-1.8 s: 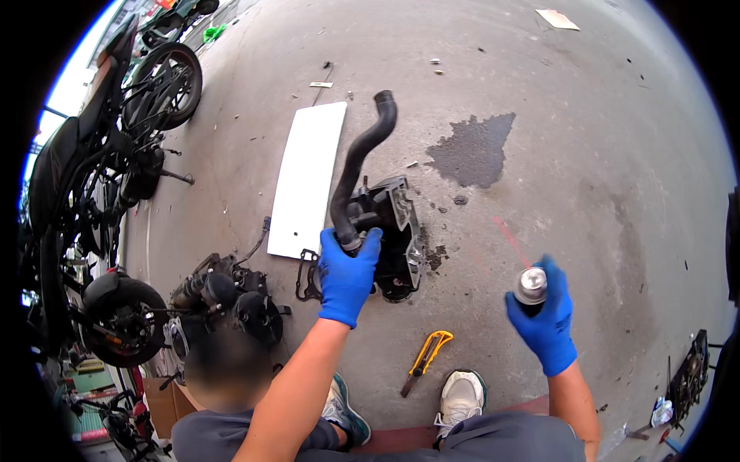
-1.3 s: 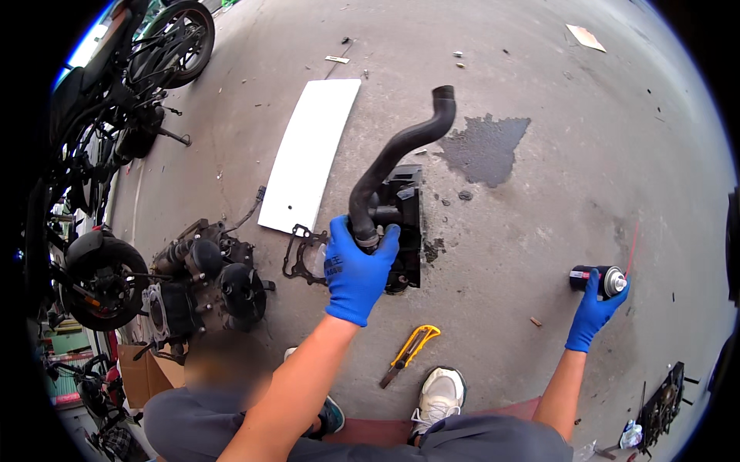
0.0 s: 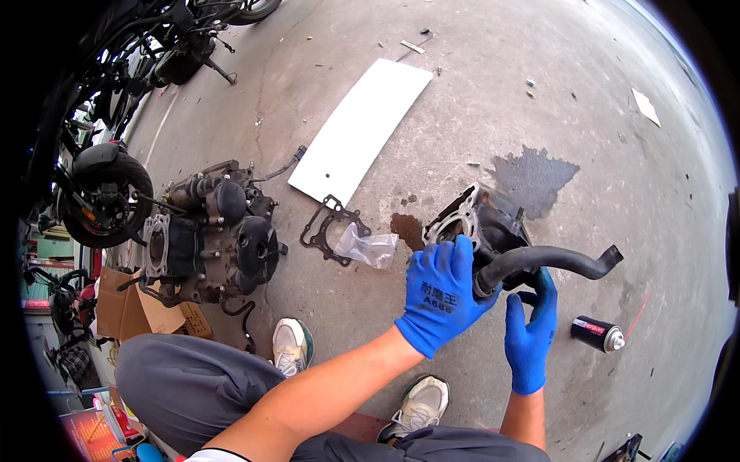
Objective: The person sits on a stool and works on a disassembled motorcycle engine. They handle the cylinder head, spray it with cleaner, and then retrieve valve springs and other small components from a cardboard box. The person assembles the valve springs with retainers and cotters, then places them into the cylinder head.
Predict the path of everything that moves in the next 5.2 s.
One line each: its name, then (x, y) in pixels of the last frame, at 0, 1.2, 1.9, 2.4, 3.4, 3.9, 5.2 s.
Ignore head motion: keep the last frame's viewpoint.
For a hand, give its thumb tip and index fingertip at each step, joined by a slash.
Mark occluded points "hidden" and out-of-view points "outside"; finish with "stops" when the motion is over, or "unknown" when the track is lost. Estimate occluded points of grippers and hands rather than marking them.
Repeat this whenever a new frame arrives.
cylinder head with black hose: (480, 239) (414, 263) (413, 285) (417, 293) (417, 297) (415, 293) (452, 289)
small dark valve stem seal: hidden hidden hidden (368, 166) (473, 327) (459, 334) hidden
left hand: (492, 284)/(468, 238) (357, 237)/(379, 231) (364, 263)/(363, 266) (396, 302)/(381, 302) (366, 291)/(367, 281) (368, 286)/(371, 278) (455, 283)/(418, 286)
right hand: (513, 300)/(540, 265) (472, 320)/(466, 297) (494, 311)/(487, 299) (359, 171)/(354, 161) (469, 335)/(485, 310) (455, 345)/(473, 309) (498, 319)/(487, 303)

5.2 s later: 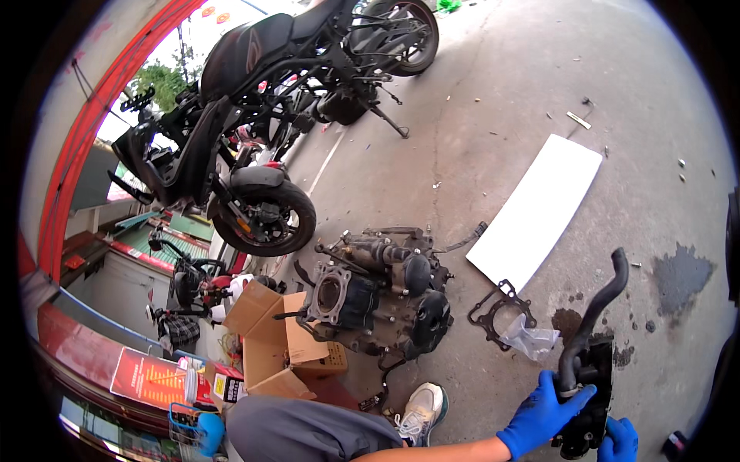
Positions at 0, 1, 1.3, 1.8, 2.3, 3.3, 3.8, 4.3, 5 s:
cylinder head with black hose: (585, 395) (588, 395) (580, 395) (588, 394) (584, 395) (584, 395) (584, 395) (584, 395) (567, 386)
left hand: (589, 389)/(558, 386) (581, 389)/(561, 378) (566, 382)/(555, 379) (536, 374)/(544, 372) (533, 365)/(538, 356) (537, 419)/(538, 413) (540, 357)/(539, 347) (545, 333)/(542, 340) (516, 361)/(524, 364)
right hand: (612, 426)/(609, 409) (614, 440)/(604, 413) (602, 443)/(593, 418) (620, 430)/(611, 415) (646, 418)/(646, 413) (506, 256)/(507, 256) (656, 286)/(651, 262) (615, 417)/(618, 408) (563, 438)/(583, 421)

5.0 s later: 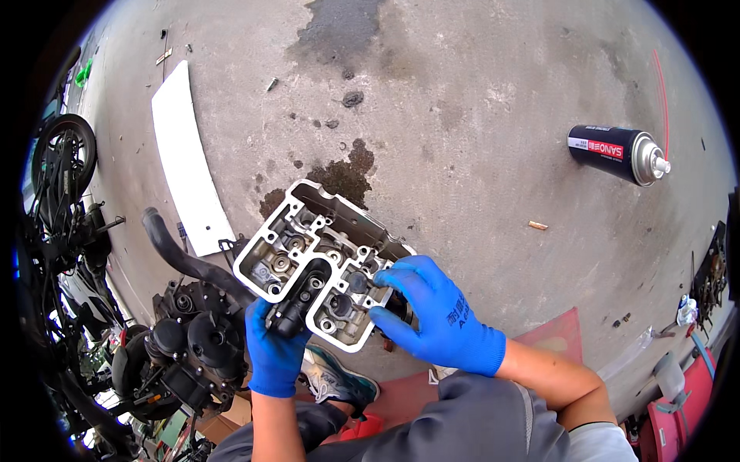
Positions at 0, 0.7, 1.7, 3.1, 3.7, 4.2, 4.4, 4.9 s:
cylinder head with black hose: (321, 266) (317, 274) (316, 274) (324, 267) (335, 264) (332, 252) (325, 255) (333, 249)
spray can with red straw: (615, 154) (615, 154) (615, 154) (615, 154) (615, 154) (630, 189) (564, 331) (452, 392)
left hand: (262, 298)/(283, 281) (258, 300)/(278, 277) (259, 299)/(278, 277) (263, 292)/(279, 276) (264, 291)/(279, 272) (262, 284)/(277, 266) (257, 288)/(271, 269) (261, 275)/(278, 257)
right hand: (380, 314)/(383, 277) (372, 325)/(373, 291) (371, 325)/(371, 290) (374, 328)/(363, 309) (544, 249)/(582, 223) (664, 186)/(686, 155) (562, 327)/(598, 230) (444, 375)/(412, 374)

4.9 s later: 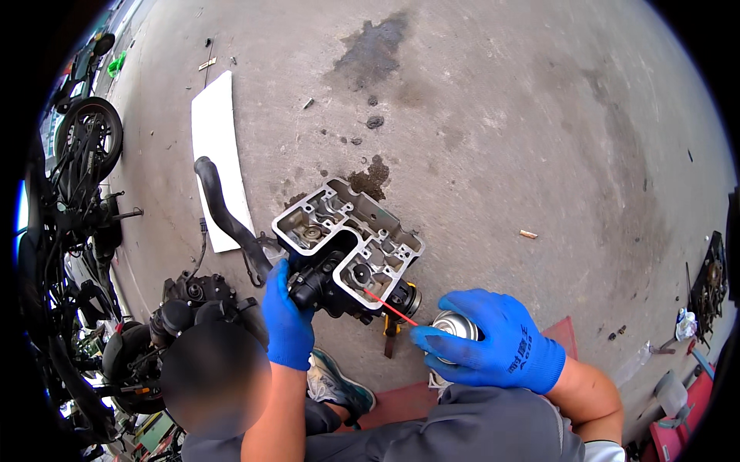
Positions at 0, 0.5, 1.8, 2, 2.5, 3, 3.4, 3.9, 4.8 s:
spray can with red straw: (451, 343) (467, 330) (556, 133) (556, 133) hidden hidden hidden hidden hidden
open cardboard box: (225, 419) (225, 419) (225, 419) (225, 419) (225, 419) (225, 419) (259, 422) (289, 410) (289, 410)
purple cloth: hidden hidden hidden hidden (256, 434) (256, 434) (256, 434) (256, 434) (236, 440)
left hand: (281, 263)/(297, 251) (295, 251)/(311, 245) (302, 256)/(315, 253) (311, 227)/(322, 238) (268, 385)/(279, 375) (265, 453)/(253, 446) (284, 446)/(284, 447) outside/(290, 456) (272, 455)/(270, 453)
right hand: (443, 350)/(414, 335) (451, 347)/(436, 319) (407, 287)/(398, 237) (418, 269)/(411, 226) (169, 136)/(212, 122) (247, 420)/(239, 412) (260, 448)/(254, 446) (271, 440)/(258, 433) (223, 444)/(220, 437)

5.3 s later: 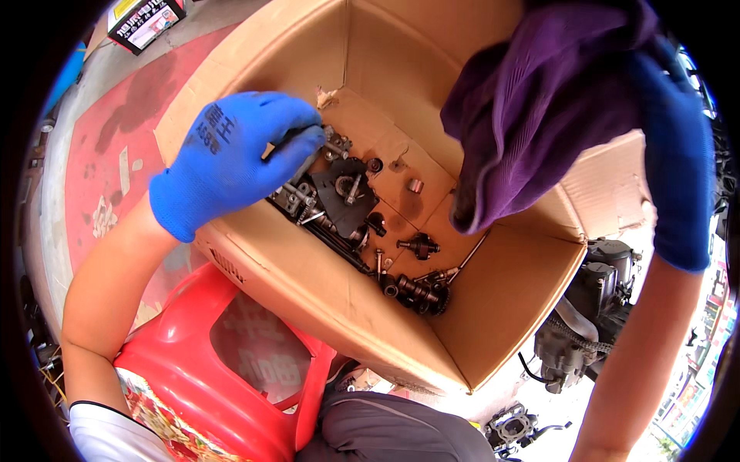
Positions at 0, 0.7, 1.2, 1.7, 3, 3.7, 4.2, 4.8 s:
open cardboard box: (376, 208) (376, 208) (376, 208) (376, 208) (381, 222) (382, 219) (381, 217) (395, 190)
purple cloth: (538, 104) (488, 114) (498, 144) (532, 156) (466, 201) stops
coiled valve spring: (391, 289) (391, 289) (391, 289) (391, 289) (381, 271) (380, 272) (412, 271) (487, 340)
left hand: (312, 136)/(311, 127) (308, 138)/(309, 120) (303, 137)/(305, 124) (310, 139)/(318, 123) (377, 262)/(389, 266) (370, 269)/(383, 263) (399, 286)/(420, 260) (489, 361)/(506, 317)
right hand: (612, 61)/(593, 36) (504, 141)/(514, 67) (536, 176)/(552, 138) (575, 295)/(591, 277) (541, 291)/(552, 273) (540, 290)/(551, 272) (540, 289)/(551, 270) (507, 364)/(523, 318)

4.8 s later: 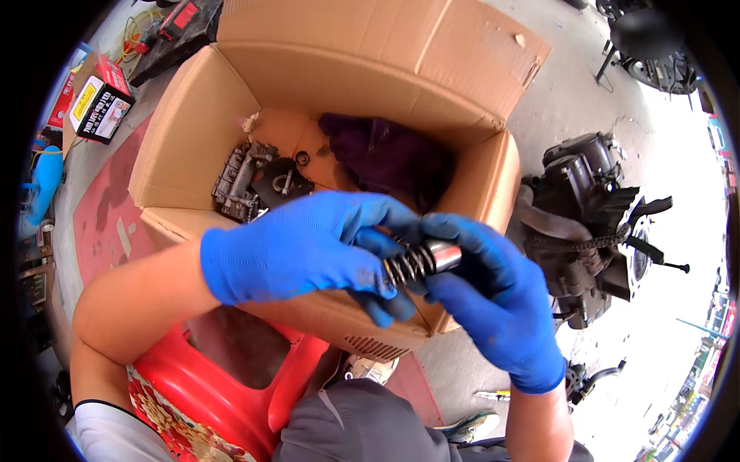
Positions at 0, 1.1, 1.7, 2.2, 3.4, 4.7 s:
coiled valve spring: (407, 266) (397, 260) (387, 266) (386, 257) (324, 178) (345, 196)
shiny metal tappet bucket: (443, 255) (442, 263) (454, 268) (456, 275) hidden hidden
left hand: (394, 282)/(426, 235) (390, 283)/(420, 252) (385, 285)/(418, 258) (380, 285)/(415, 251) (326, 210)/(351, 179) (318, 235)/(364, 191)
right hand: (439, 288)/(436, 226) (433, 287)/(428, 237) (484, 277)/(427, 235) (471, 299)/(441, 254) (336, 224)/(327, 217) (355, 210)/(357, 186)

